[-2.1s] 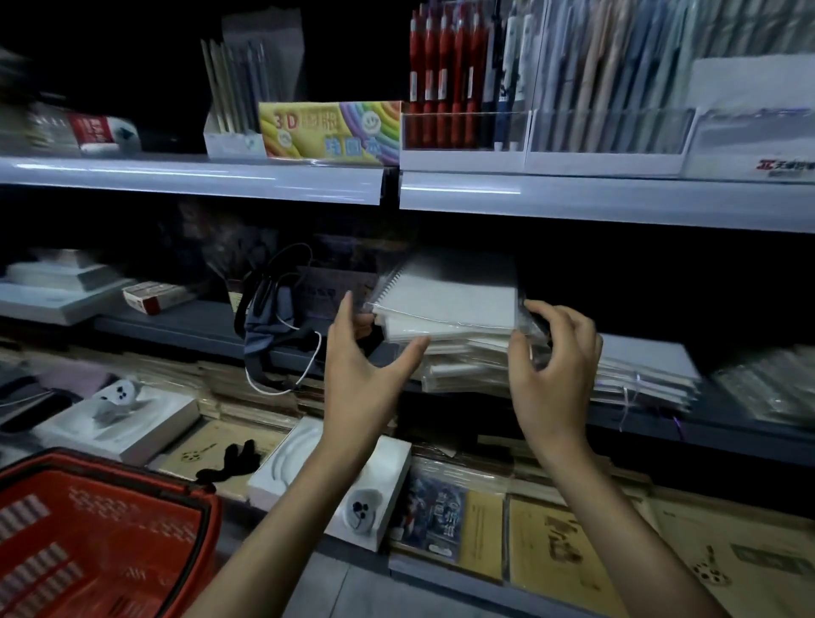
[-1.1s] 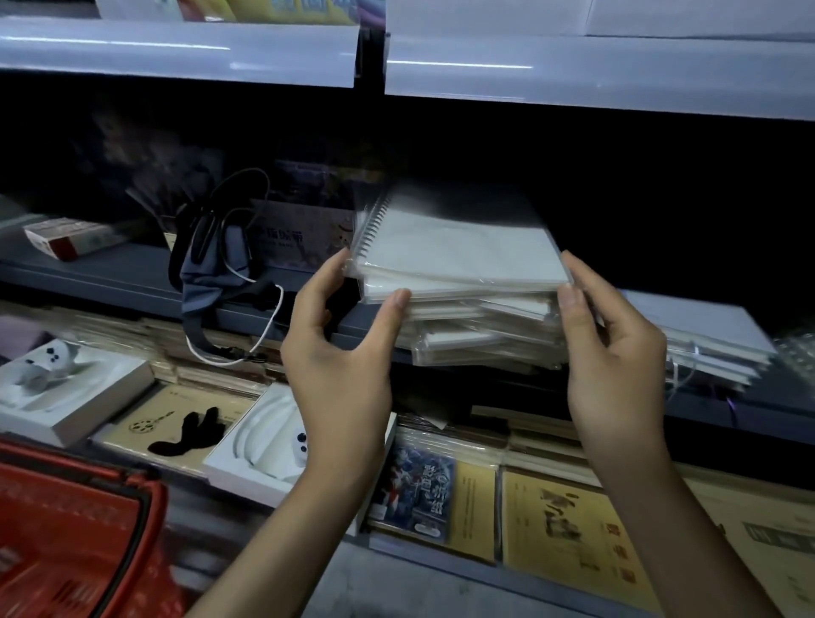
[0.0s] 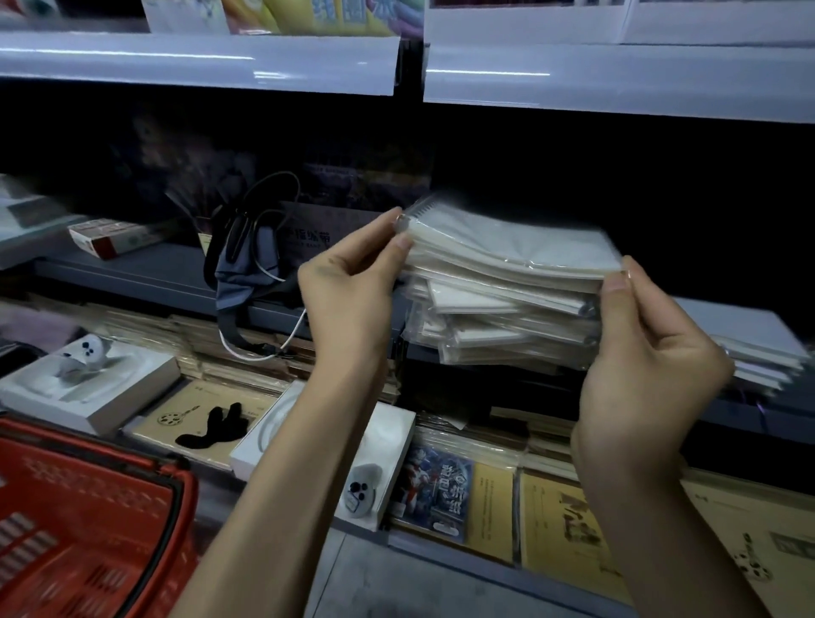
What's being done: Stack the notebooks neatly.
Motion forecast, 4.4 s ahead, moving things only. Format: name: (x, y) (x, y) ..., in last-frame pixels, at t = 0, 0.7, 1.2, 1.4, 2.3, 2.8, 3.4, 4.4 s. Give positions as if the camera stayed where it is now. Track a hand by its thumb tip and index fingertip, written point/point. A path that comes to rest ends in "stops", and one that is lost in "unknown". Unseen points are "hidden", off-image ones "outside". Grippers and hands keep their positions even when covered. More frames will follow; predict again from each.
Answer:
stack of plastic-wrapped white spiral notebooks: (503, 274) (502, 273) (503, 274) (514, 280) (526, 279) (539, 284) (512, 285) (534, 277)
left hand: (404, 242)/(393, 220) (399, 267)/(392, 241) (411, 259)/(386, 225) (447, 262)/(401, 229) (457, 311)/(434, 283) (444, 275)/(434, 249) (408, 274)/(407, 256) (448, 287)/(439, 244)
right hand: (622, 286)/(644, 261) (607, 304)/(622, 278) (598, 315)/(628, 265) (619, 301)/(639, 252) (626, 325)/(648, 261) (645, 331)/(677, 265) (593, 343)/(629, 273) (589, 346)/(645, 270)

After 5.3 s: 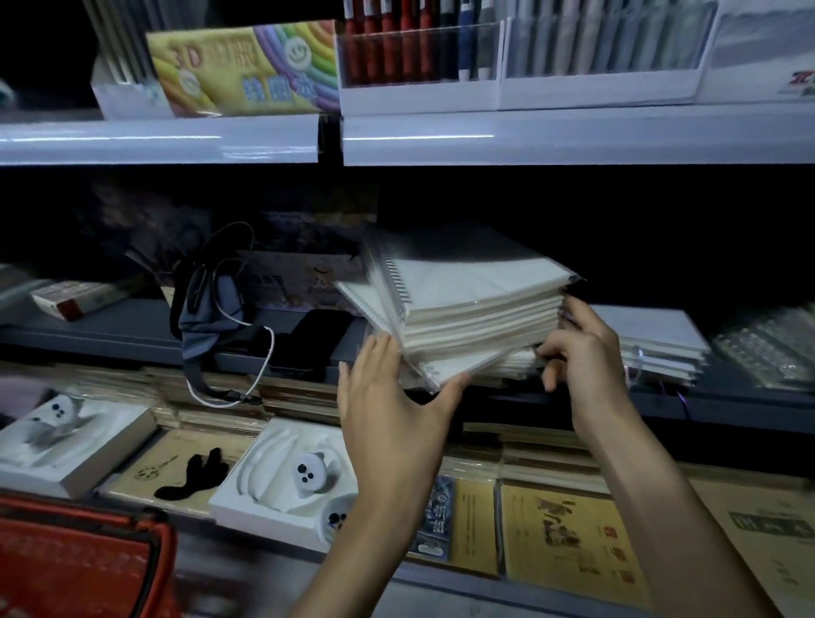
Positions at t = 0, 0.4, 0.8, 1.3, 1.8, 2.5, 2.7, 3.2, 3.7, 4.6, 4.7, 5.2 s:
left hand: (469, 369)/(412, 324) (466, 377)/(418, 321) (401, 357)/(396, 328) (402, 355)/(388, 318) (403, 361)/(392, 326) (403, 363)/(384, 331) (400, 356)/(382, 327) (392, 350)/(377, 329) (411, 348)/(401, 341) (412, 333)/(403, 346) (412, 335)/(385, 362) (413, 335)/(368, 316)
right hand: (546, 344)/(543, 291) (567, 339)/(554, 302) (532, 353)/(553, 303) (510, 360)/(540, 304) (528, 360)/(545, 309) (524, 356)/(549, 313) (521, 351)/(552, 308) (516, 346)/(549, 312) (514, 347)/(535, 312) (515, 350)/(551, 317) (512, 351)/(549, 318) (530, 354)/(551, 324)

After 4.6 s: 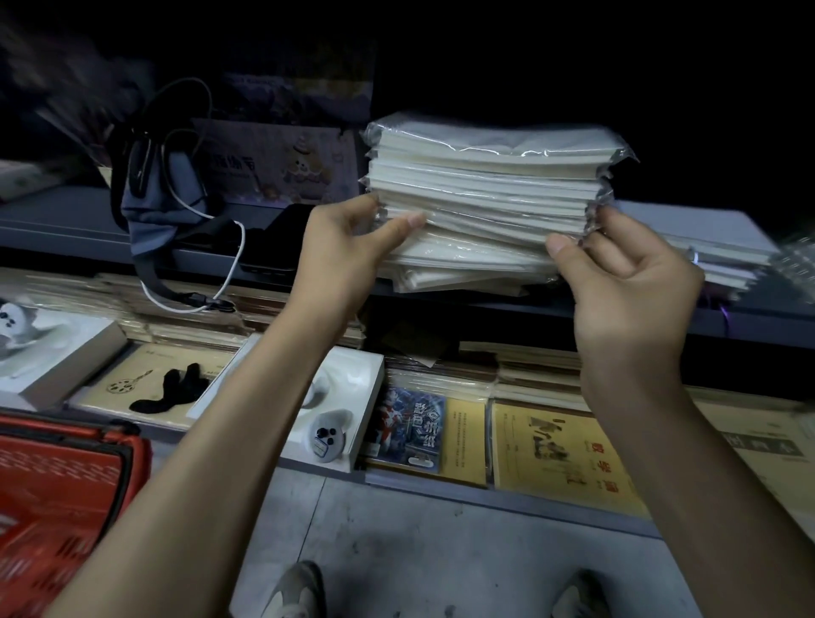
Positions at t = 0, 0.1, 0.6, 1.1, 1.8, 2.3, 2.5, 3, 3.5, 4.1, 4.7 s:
stack of plastic-wrapped white spiral notebooks: (489, 199) (487, 202) (483, 201) (481, 199) (485, 198) (487, 195) (489, 195) (512, 202) (515, 200) (533, 197) (519, 192)
left hand: (421, 222)/(409, 239) (421, 224)/(386, 258) (423, 222)/(364, 203) (409, 217)/(366, 203) (402, 222)/(375, 206) (418, 261)/(399, 209) (451, 259)/(411, 234) (434, 284)/(402, 236) (451, 276)/(400, 232) (454, 281)/(411, 231) (356, 243)/(373, 214)
right hand: (554, 243)/(600, 205) (551, 245)/(598, 206) (571, 250)/(597, 215) (562, 253)/(593, 223) (552, 255)/(593, 207) (567, 255)/(600, 207) (572, 266)/(604, 221) (603, 278)/(628, 231) (584, 287)/(629, 219) (619, 281)/(637, 257) (657, 266)/(646, 227)

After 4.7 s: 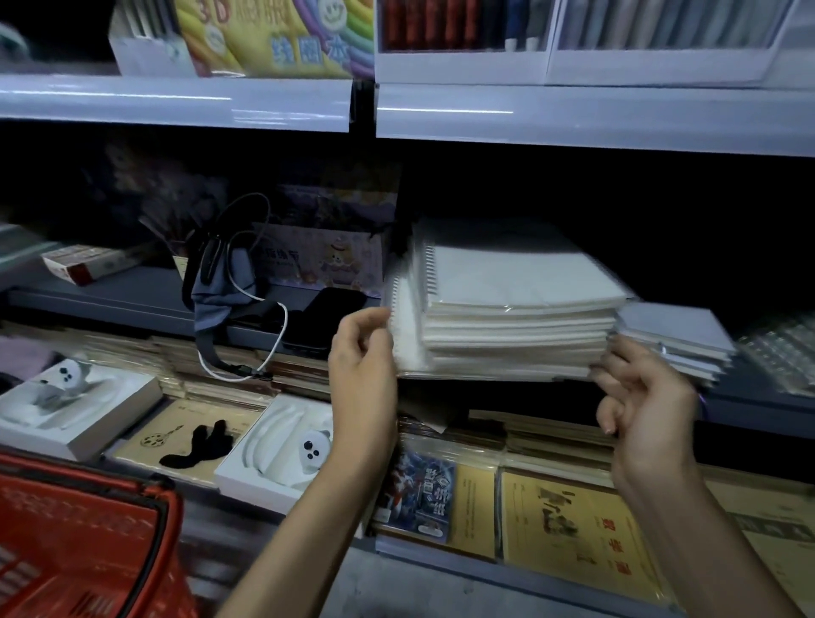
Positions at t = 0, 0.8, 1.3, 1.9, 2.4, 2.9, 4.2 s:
stack of plastic-wrapped white spiral notebooks: (509, 301) (492, 306) (458, 301) (468, 298) stops
left hand: (380, 336)/(395, 314) (339, 269)/(391, 280) (341, 271)/(365, 274) (327, 286)/(387, 292) (377, 379)/(373, 339) (396, 356)/(372, 322) (411, 329)/(375, 292)
right hand: (624, 363)/(614, 330) (623, 298)/(590, 299) (579, 303)/(540, 299) (608, 310)/(557, 298) (539, 395)/(557, 344) (532, 359)/(562, 327) (521, 343)/(535, 334)

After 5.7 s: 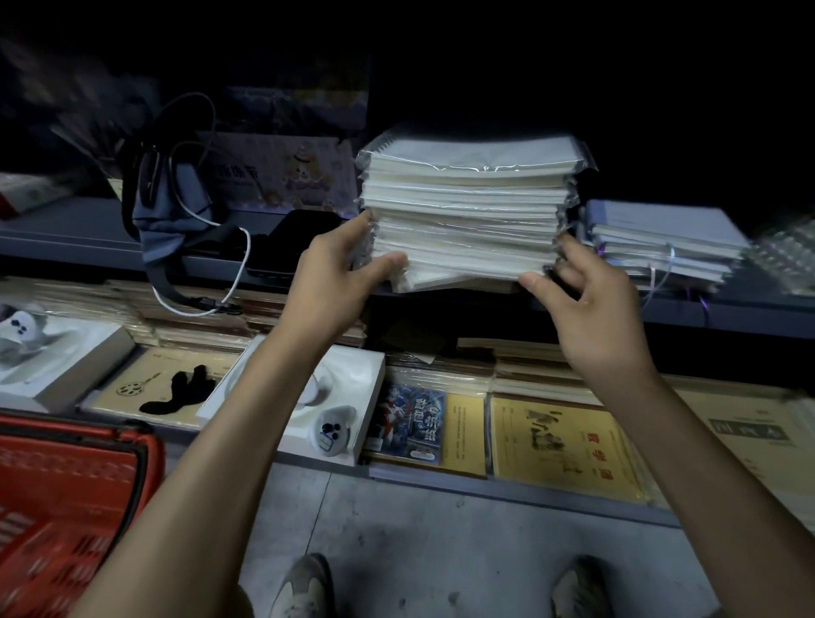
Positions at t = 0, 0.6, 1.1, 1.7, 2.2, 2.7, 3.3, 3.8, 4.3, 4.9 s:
left hand: (409, 253)/(375, 222) (411, 251)/(374, 222) (451, 278)/(394, 221) (431, 278)/(391, 226) (377, 288)/(364, 234) (379, 287)/(367, 237) (420, 273)/(394, 242) (409, 285)/(379, 237) (414, 277)/(389, 244) (405, 277)/(376, 243)
right hand: (525, 272)/(562, 226) (527, 270)/(564, 231) (505, 275)/(549, 221) (505, 277)/(562, 208) (505, 294)/(553, 228) (526, 286)/(559, 222) (514, 282)/(542, 226) (518, 280)/(538, 224) (515, 274)/(542, 223) (585, 225)/(557, 236)

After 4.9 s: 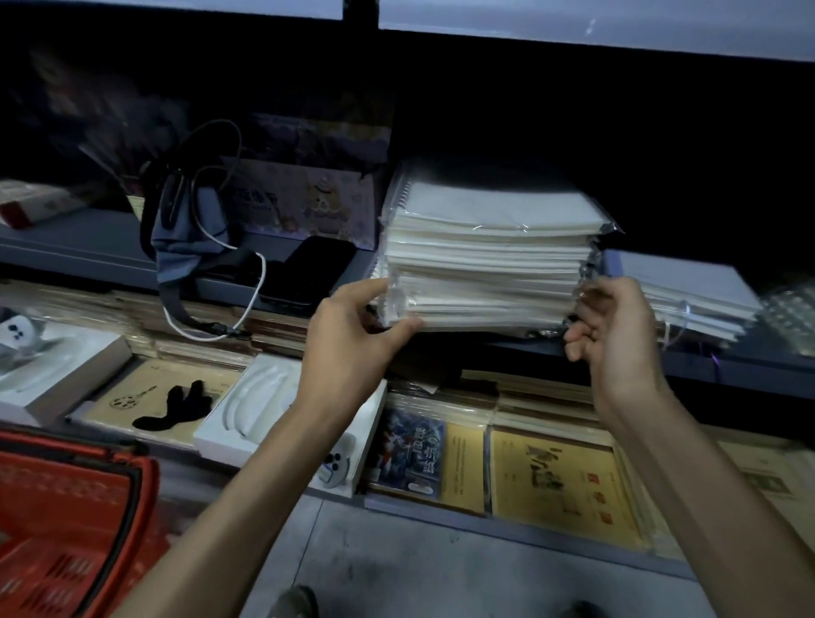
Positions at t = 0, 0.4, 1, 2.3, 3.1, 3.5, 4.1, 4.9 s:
stack of plastic-wrapped white spiral notebooks: (492, 247) (456, 251) (467, 251) (448, 246) (464, 243) (465, 242) (467, 242) (457, 246)
left hand: (423, 318)/(395, 281) (392, 315)/(369, 279) (389, 316)/(366, 284) (398, 327)/(388, 312) (394, 320)/(394, 305) (413, 314)/(378, 270) (365, 290)/(404, 265) (377, 288)/(391, 264)
right hand: (603, 278)/(575, 286) (584, 295)/(555, 289) (588, 226)/(548, 265) (533, 321)/(536, 280) (518, 326)/(553, 283) (508, 327)/(549, 273) (580, 265)/(558, 251) (574, 268)/(551, 256)

